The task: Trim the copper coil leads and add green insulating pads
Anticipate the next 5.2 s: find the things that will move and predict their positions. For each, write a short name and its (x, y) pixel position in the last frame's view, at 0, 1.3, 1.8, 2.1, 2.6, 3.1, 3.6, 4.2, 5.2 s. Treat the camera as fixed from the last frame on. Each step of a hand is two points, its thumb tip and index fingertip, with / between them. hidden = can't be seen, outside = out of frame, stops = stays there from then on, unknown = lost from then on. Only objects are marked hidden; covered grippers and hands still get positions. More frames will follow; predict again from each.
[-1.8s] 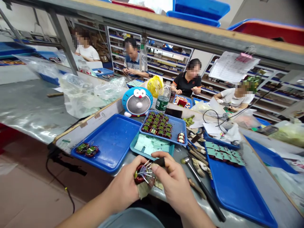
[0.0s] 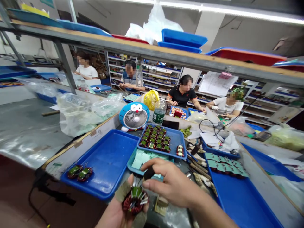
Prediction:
copper coil with green core: (85, 174) hidden (82, 178) (90, 174) (134, 173) (143, 170) (150, 173) (153, 179) (146, 194)
right hand: (144, 184)/(149, 190) (172, 124)/(174, 128) (169, 154)/(170, 148) unknown

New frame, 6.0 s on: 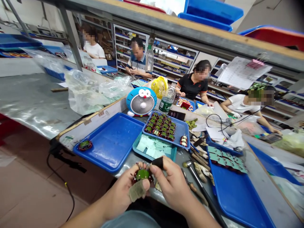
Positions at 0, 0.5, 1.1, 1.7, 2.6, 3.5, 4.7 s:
copper coil with green core: (143, 176) (139, 178) (138, 186) (134, 173) (137, 164) (139, 158) (145, 164)
left hand: (149, 182)/(150, 176) (152, 189)/(144, 184) (148, 200)/(138, 191) (137, 187)/(138, 177) (150, 176)/(140, 166) (152, 169)/(147, 160) (134, 166)/(149, 152)
right hand: (153, 167)/(153, 178) (146, 173)/(150, 182) (142, 174)/(151, 183) (146, 162)/(150, 172) (154, 160)/(151, 154) (162, 169)/(157, 161) (146, 171)/(148, 152)

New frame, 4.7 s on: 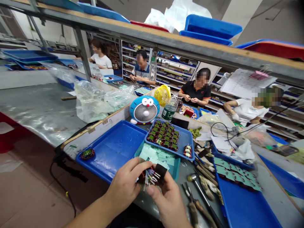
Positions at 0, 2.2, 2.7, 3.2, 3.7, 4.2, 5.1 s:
copper coil with green core: (148, 177) (186, 144) stops
copper coil with green core: (87, 155) (87, 155) (87, 155) (94, 156) (143, 166) (148, 178) (142, 188)
right hand: (148, 187)/(151, 165) (187, 121)/(186, 127) (180, 128)/(183, 133) unknown

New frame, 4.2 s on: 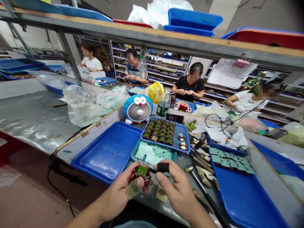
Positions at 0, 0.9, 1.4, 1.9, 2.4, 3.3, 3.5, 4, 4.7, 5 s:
copper coil with green core: (142, 174) (136, 184) (134, 186) (135, 184) (136, 186) (133, 194) (131, 198) (129, 205) (135, 170) (140, 170)
left hand: (142, 179)/(149, 174) (131, 181)/(143, 185) (136, 187)/(139, 193) (129, 180)/(140, 185) (136, 177)/(142, 190) (139, 199)/(138, 201) (138, 203)/(136, 205) (136, 211)/(140, 205) (137, 167)/(143, 169) (142, 172)/(147, 168)
right hand: (159, 174)/(154, 172) (146, 175)/(151, 185) (143, 179)/(151, 189) (147, 177)/(148, 186) (144, 171)/(149, 181) (140, 189)/(151, 187) (138, 193)/(151, 190) (135, 194)/(143, 199) (145, 163)/(142, 170) (149, 162)/(146, 155)

